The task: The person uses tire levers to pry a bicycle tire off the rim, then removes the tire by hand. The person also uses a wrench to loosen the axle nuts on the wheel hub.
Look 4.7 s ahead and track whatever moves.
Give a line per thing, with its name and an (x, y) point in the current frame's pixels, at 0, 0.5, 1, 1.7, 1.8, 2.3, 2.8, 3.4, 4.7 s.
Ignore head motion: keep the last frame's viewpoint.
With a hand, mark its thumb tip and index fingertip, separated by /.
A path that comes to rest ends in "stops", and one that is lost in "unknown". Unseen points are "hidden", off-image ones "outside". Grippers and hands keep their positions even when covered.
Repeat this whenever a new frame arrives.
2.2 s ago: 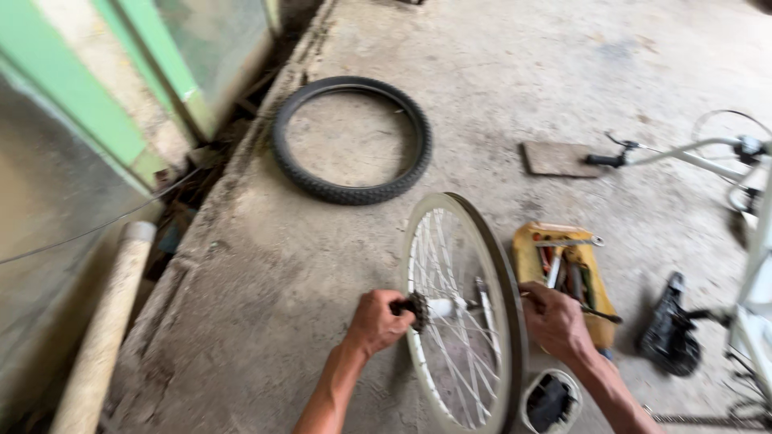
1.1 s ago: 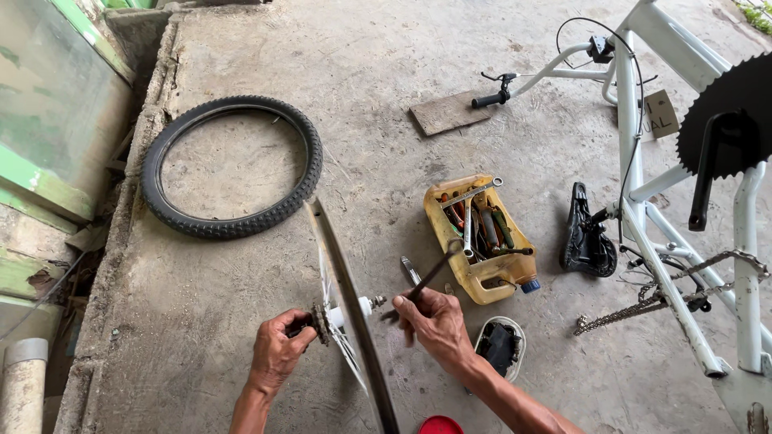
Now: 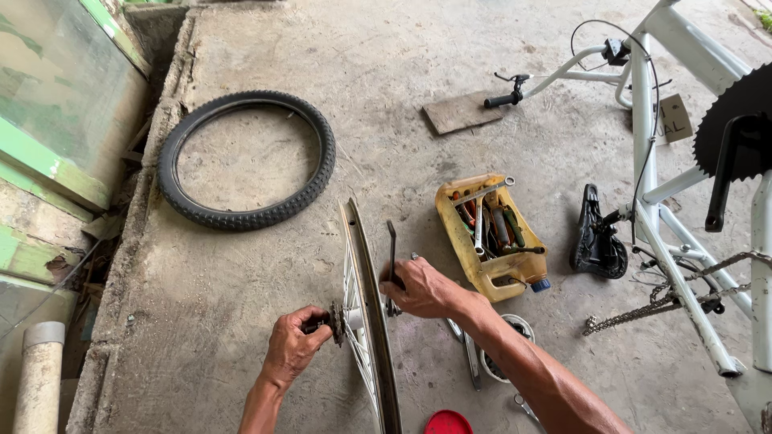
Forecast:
white spoked bicycle wheel: (364, 316) (361, 315) (362, 313) (363, 317) (363, 318) (352, 329) (312, 337) (316, 324) (321, 295)
dark combination wrench: (392, 263) (386, 259) (385, 250) (396, 262) (392, 254) (400, 316) (418, 339) (398, 359) (398, 359)
left hand: (329, 330)/(331, 327) (325, 328)/(327, 325) (385, 269)/(345, 240) (385, 281)/(367, 250) (388, 283)/(379, 259) (373, 280)/(360, 273) (298, 308)/(302, 270) (309, 288)/(306, 262) (325, 265)/(321, 241)
right hand: (384, 284)/(392, 288) (381, 285)/(387, 282) (385, 280)/(383, 272) (396, 286)/(397, 284) (399, 284)/(394, 279) (390, 311)/(392, 309) (409, 354)/(423, 358) (417, 326)/(422, 327) (490, 242)/(494, 242)

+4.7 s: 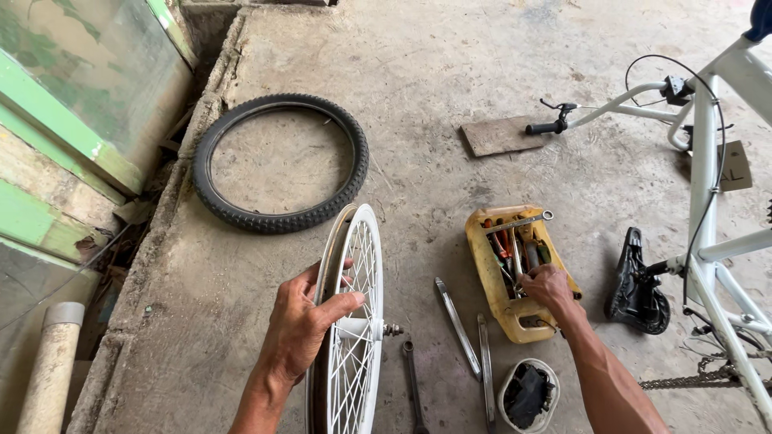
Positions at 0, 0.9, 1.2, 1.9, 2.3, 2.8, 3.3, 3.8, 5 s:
white spoked bicycle wheel: (347, 328) (364, 306) (361, 321) (329, 348) (329, 353) (326, 347) (325, 337) (323, 332) (339, 354)
silver combination wrench: (519, 223) (519, 235) (500, 240) (391, 362) (385, 363) (380, 353) (387, 333) (387, 301) (438, 392)
left hand: (357, 298)/(352, 267) (385, 277)/(381, 267) (384, 278)/(375, 278) (323, 298)/(323, 270) (333, 301)/(335, 285) (321, 296)/(322, 278) (330, 290)/(333, 290) (330, 291)/(338, 269) (353, 305)/(346, 312)
right hand: (521, 276)/(525, 275) (517, 244)/(511, 235) (510, 254)/(514, 258) (406, 367)/(396, 371) (400, 362)/(387, 368) (393, 353)/(382, 358) (394, 330)/(387, 328) (401, 312)/(382, 297) (407, 388)/(426, 385)

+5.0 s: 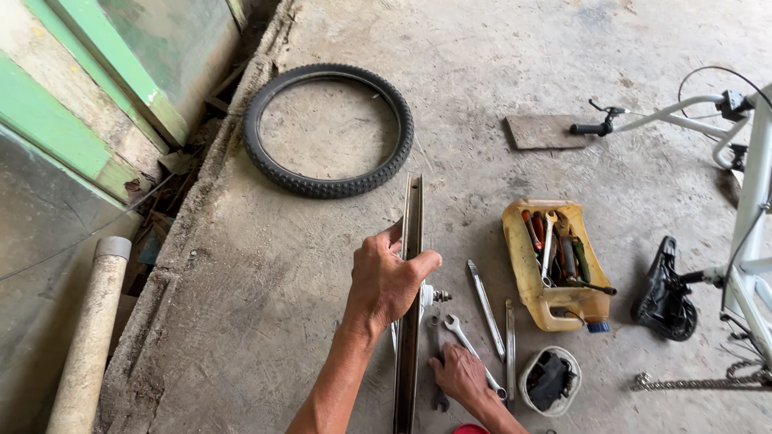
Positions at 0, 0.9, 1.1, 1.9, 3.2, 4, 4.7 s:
white spoked bicycle wheel: (410, 301) (426, 309) (426, 308) (430, 312) (432, 315) (436, 320) (425, 323)
dark combination wrench: (439, 362) (468, 287) (466, 285) (501, 255) (481, 255) (493, 261) (505, 266)
left hand: (429, 258)/(418, 265) (455, 268)/(441, 268) (456, 267)/(444, 266) (465, 273)/(448, 269) (474, 282)/(468, 270) (477, 286)/(469, 278) (454, 309)/(438, 285)
right hand: (431, 360)/(449, 360) (450, 308)/(455, 311) (450, 304)/(456, 309) (500, 249)/(499, 248) (481, 278)/(478, 272) (465, 262)/(462, 250) (527, 256)/(519, 257)

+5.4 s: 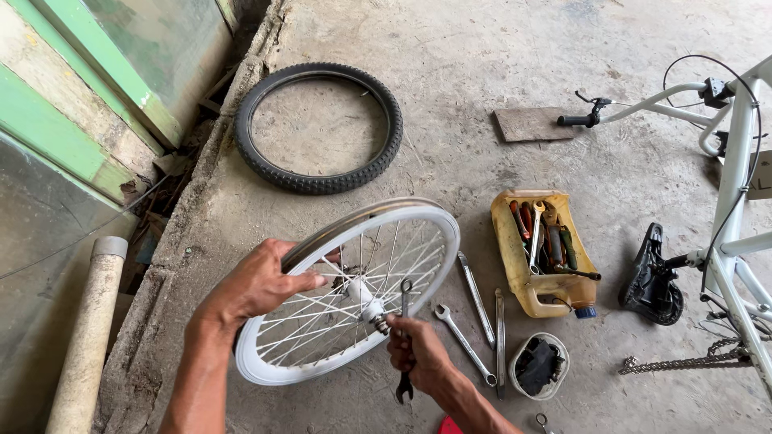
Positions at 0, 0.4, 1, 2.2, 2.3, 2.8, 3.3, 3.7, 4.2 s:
white spoked bicycle wheel: (352, 292) (350, 296) (369, 296) (387, 296) (385, 296) (385, 295) (386, 296) (392, 294) (439, 299)
dark combination wrench: (404, 341) (394, 353) (430, 322) (439, 293) (438, 292) (437, 291) (433, 283) (437, 291) (455, 274)
left hand: (324, 284)/(325, 264) (310, 298)/(317, 280) (373, 264)/(365, 264) (419, 234)/(402, 242) (419, 235)/(404, 239) (416, 236)/(403, 243) (423, 240)/(404, 236) (353, 236)/(346, 239) (381, 301)/(379, 304)
right hand: (392, 316)/(404, 335) (383, 329)/(392, 339) (416, 302)/(418, 311) (421, 286)/(420, 294) (418, 289)/(419, 291) (422, 289)/(420, 291) (418, 293)/(420, 290) (423, 297)/(427, 297) (446, 292)/(452, 296)

